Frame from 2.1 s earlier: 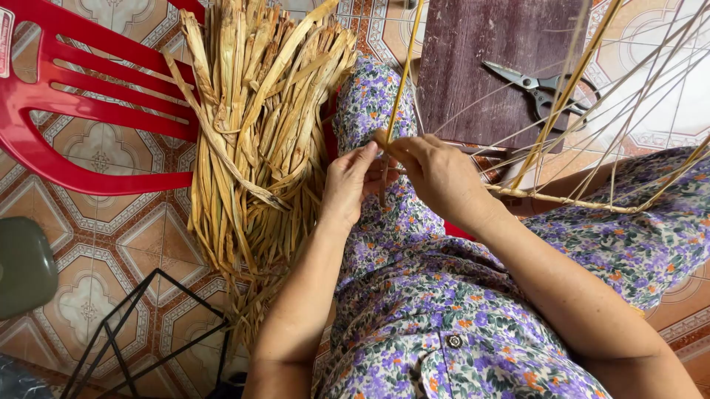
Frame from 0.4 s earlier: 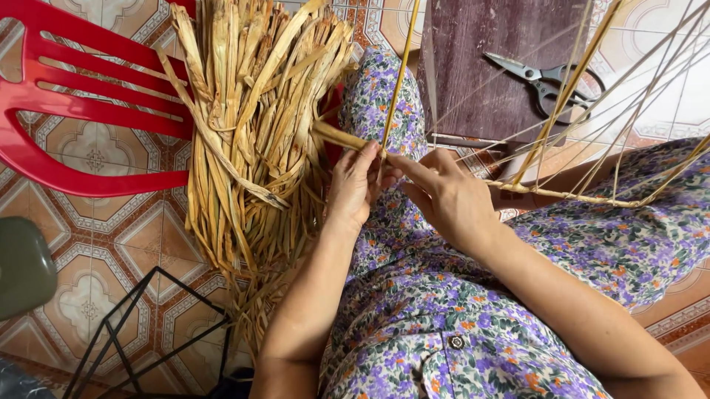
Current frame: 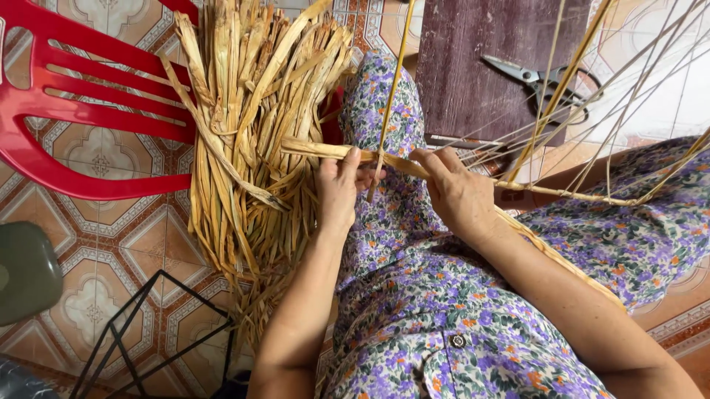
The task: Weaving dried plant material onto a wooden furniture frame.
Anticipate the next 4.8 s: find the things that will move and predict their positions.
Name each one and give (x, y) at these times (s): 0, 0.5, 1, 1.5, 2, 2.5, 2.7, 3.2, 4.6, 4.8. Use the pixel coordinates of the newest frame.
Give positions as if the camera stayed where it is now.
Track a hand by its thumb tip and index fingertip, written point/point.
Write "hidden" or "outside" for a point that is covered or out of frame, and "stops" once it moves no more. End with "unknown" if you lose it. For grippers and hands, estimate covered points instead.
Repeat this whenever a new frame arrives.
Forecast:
dried plant strip with a darker tip: (505, 218) (515, 223) (461, 232) (467, 221) (471, 220) (429, 183) (431, 186) (527, 146) (599, 138) (603, 130)
yellow frame strung with thin cords: (537, 127) (541, 123) (543, 123) (543, 120) (549, 106) (549, 112) (542, 113) (551, 113) stops
left hand: (354, 149)/(362, 153) (394, 162)/(396, 158) (398, 149)/(397, 143) (409, 138)/(401, 145) (399, 146)/(407, 146) (403, 144)/(413, 138) (404, 142)/(406, 138) (415, 149)/(415, 145) (420, 152)/(409, 154) (427, 163)/(429, 154)
right hand: (427, 173)/(413, 151) (428, 177)/(422, 148) (428, 171)/(426, 146) (422, 147)/(419, 147) (409, 159)/(426, 142) (426, 175)/(444, 173) (435, 208)/(446, 193) (451, 186)/(446, 167) (464, 113)/(448, 114) (440, 88)/(430, 95)

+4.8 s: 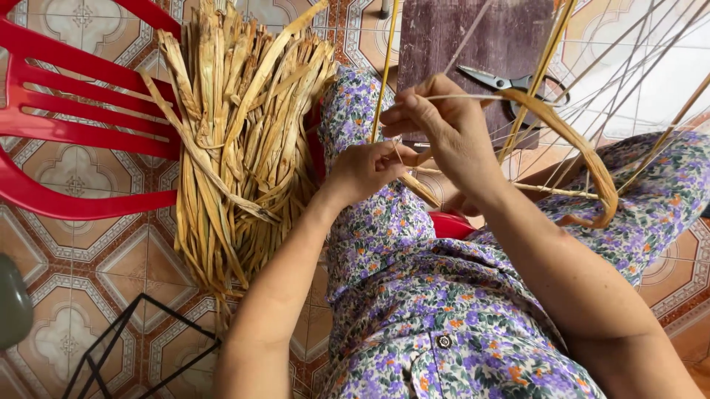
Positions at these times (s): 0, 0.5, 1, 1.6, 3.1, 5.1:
dried plant strip with a darker tip: (566, 131) (516, 149) (552, 149) (571, 197) (567, 201) (553, 196)
left hand: (406, 168)/(409, 159) (406, 148)/(403, 153) (401, 148)/(407, 156) (395, 150)/(376, 143) (402, 179)/(413, 161) outside
right hand: (413, 96)/(404, 103) (579, 109)/(605, 53) (470, 175)/(469, 151) (475, 191)/(475, 186) (421, 171)/(416, 164) (429, 175)/(427, 167)

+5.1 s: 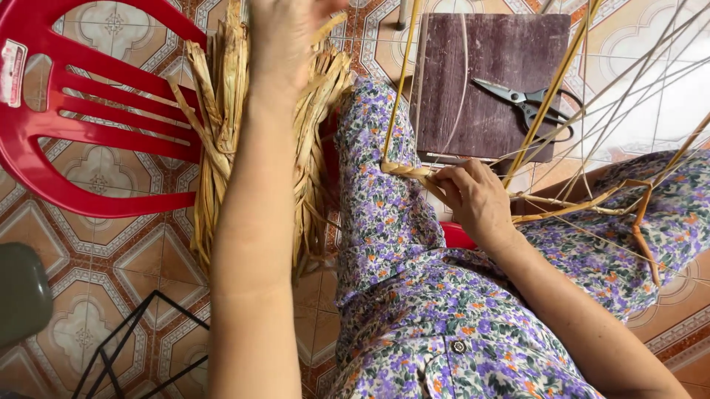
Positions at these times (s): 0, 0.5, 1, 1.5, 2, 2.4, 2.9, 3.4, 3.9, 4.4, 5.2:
dried plant strip with a darker tip: (566, 209) (571, 210) (567, 206) (545, 216) (559, 212) (578, 209) (579, 207) (581, 208) (669, 250) (612, 227) (624, 233)
long pale dried plant strip: (327, 27) (291, 73) (326, 104) (525, 247) (553, 238) (570, 233) (570, 234) (572, 235) (608, 198) (477, 155) (533, 216)
yellow frame strung with thin cords: (535, 127) (532, 130) (531, 129) (521, 143) (524, 146) (527, 149) (527, 149) (525, 146) (528, 146) (536, 137) (529, 142)
left hand: outside (272, 104)/(263, 103) (321, 144)/(327, 135) (415, 193)/(414, 176) (429, 166)/(426, 161) (422, 184)/(419, 174) (419, 191)/(413, 183) (434, 163)/(425, 157) (441, 179)/(443, 169) (441, 169)/(438, 164) (429, 177)/(437, 171)
right hand: (442, 184)/(441, 176) (441, 183)/(440, 175) (440, 192)/(434, 180) (552, 180)/(517, 152) (508, 220)/(499, 190) (445, 186)/(445, 173) (428, 182)/(434, 166) (446, 197)/(457, 189) (498, 182)/(499, 167) (490, 199)/(509, 151) (484, 196)/(477, 184)

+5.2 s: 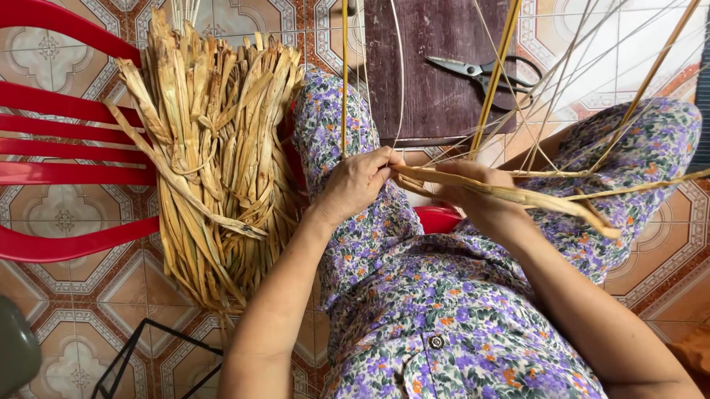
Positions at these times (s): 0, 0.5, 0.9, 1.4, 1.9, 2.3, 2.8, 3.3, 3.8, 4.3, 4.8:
dried plant strip with a darker tip: (588, 196) (558, 210) (537, 213) (574, 190) (560, 212) (506, 222) (571, 212) (573, 210) (482, 225) (574, 210) (577, 209)
long pale dried plant strip: (499, 192) (502, 167) (498, 180) (496, 168) (571, 142) (495, 175) (564, 94) (579, 183) (582, 209) (524, 193) (555, 201)
left hand: (391, 167)/(397, 160) (394, 167)/(398, 157) (392, 164)/(399, 155) (398, 155)/(397, 151) (408, 161)/(403, 162) (413, 170)/(414, 163) (412, 157)/(412, 160) (402, 153)/(406, 156) (409, 156)/(403, 145) (406, 148)/(400, 146) (415, 168)/(420, 157)
right hand: (448, 178)/(441, 166) (425, 147)/(433, 140) (437, 147)/(440, 153) (475, 150)/(458, 153) (430, 162)/(428, 172) (487, 33)/(486, 19) (449, 188)/(440, 167) (469, 189)/(447, 169) (493, 194)/(485, 181) (438, 205)/(437, 184) (431, 165)/(434, 157)

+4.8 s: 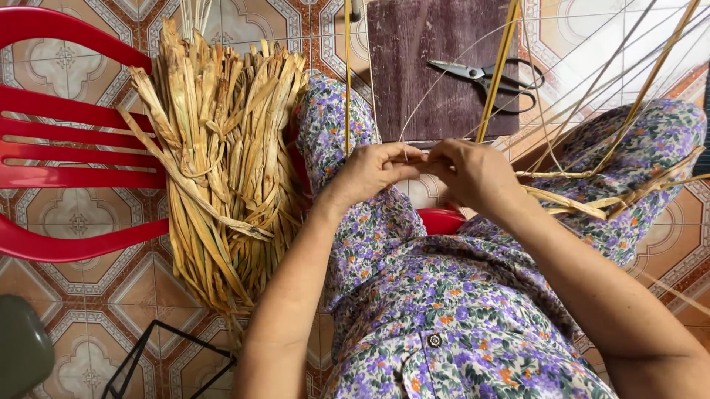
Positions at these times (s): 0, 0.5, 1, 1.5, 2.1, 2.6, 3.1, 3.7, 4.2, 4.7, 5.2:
dried plant strip with a darker tip: (577, 207) (562, 201) (563, 198) (506, 201) (516, 199) (636, 181) (624, 186) (479, 200) (560, 229) (523, 136) (516, 133)
long pale dried plant strip: (555, 199) (456, 148) (489, 141) (464, 107) (576, 96) (575, 97) (596, 132) (568, 161) (573, 165) (596, 158) (449, 231)
yellow frame strung with thin cords: (485, 116) (482, 115) (482, 114) (482, 115) (485, 95) (481, 116) stops
left hand: (415, 169)/(420, 158) (414, 162)/(408, 155) (411, 165)/(408, 152) (411, 151)/(408, 150) (426, 152)/(428, 149) (413, 150)/(419, 153) (420, 161)/(416, 148) (419, 150)/(410, 144) (418, 148)/(414, 140) (428, 155)/(420, 151) (425, 151)/(421, 146)
right hand: (431, 165)/(434, 158) (445, 166)/(439, 164) (437, 152)/(438, 145) (571, 125)/(560, 136) (457, 140)/(459, 130) (448, 185)/(444, 166) (474, 196)/(465, 167) (495, 201)/(497, 172) (437, 202)/(458, 189) (457, 175)/(455, 164) (457, 234)/(457, 235)

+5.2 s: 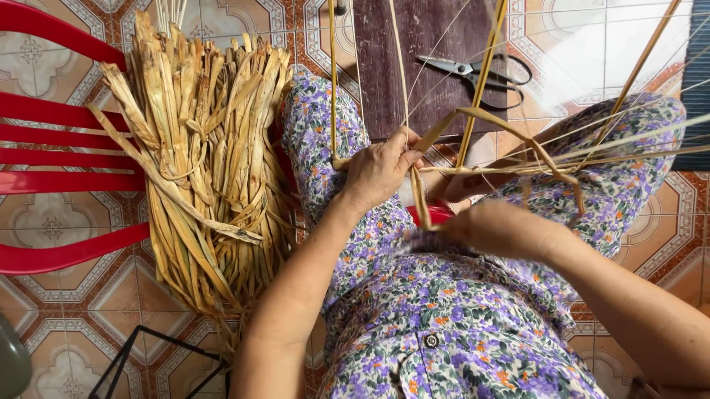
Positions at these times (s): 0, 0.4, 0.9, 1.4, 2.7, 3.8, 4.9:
dried plant strip with a darker tip: (510, 129) (513, 127) (513, 126) (523, 117) (512, 91) (464, 46) (589, 163)
long pale dried plant strip: (444, 227) (473, 213) (467, 230) (466, 233) (466, 238) (465, 236) (465, 242)
yellow frame strung with thin cords: (472, 116) (475, 112) (475, 111) (476, 111) (472, 106) (469, 108) (477, 80)
left hand: (419, 148)/(415, 142) (422, 151)/(417, 145) (418, 153)/(416, 145) (422, 147)/(415, 147) (418, 148)/(416, 144) (407, 139)/(405, 139) (427, 150)/(422, 154)
right hand: (452, 230)/(452, 231) (486, 168)/(456, 169) (451, 193)/(454, 166) (472, 139)/(467, 126) (518, 98)/(595, 46) (583, 153)/(581, 135) (428, 129)/(435, 121)

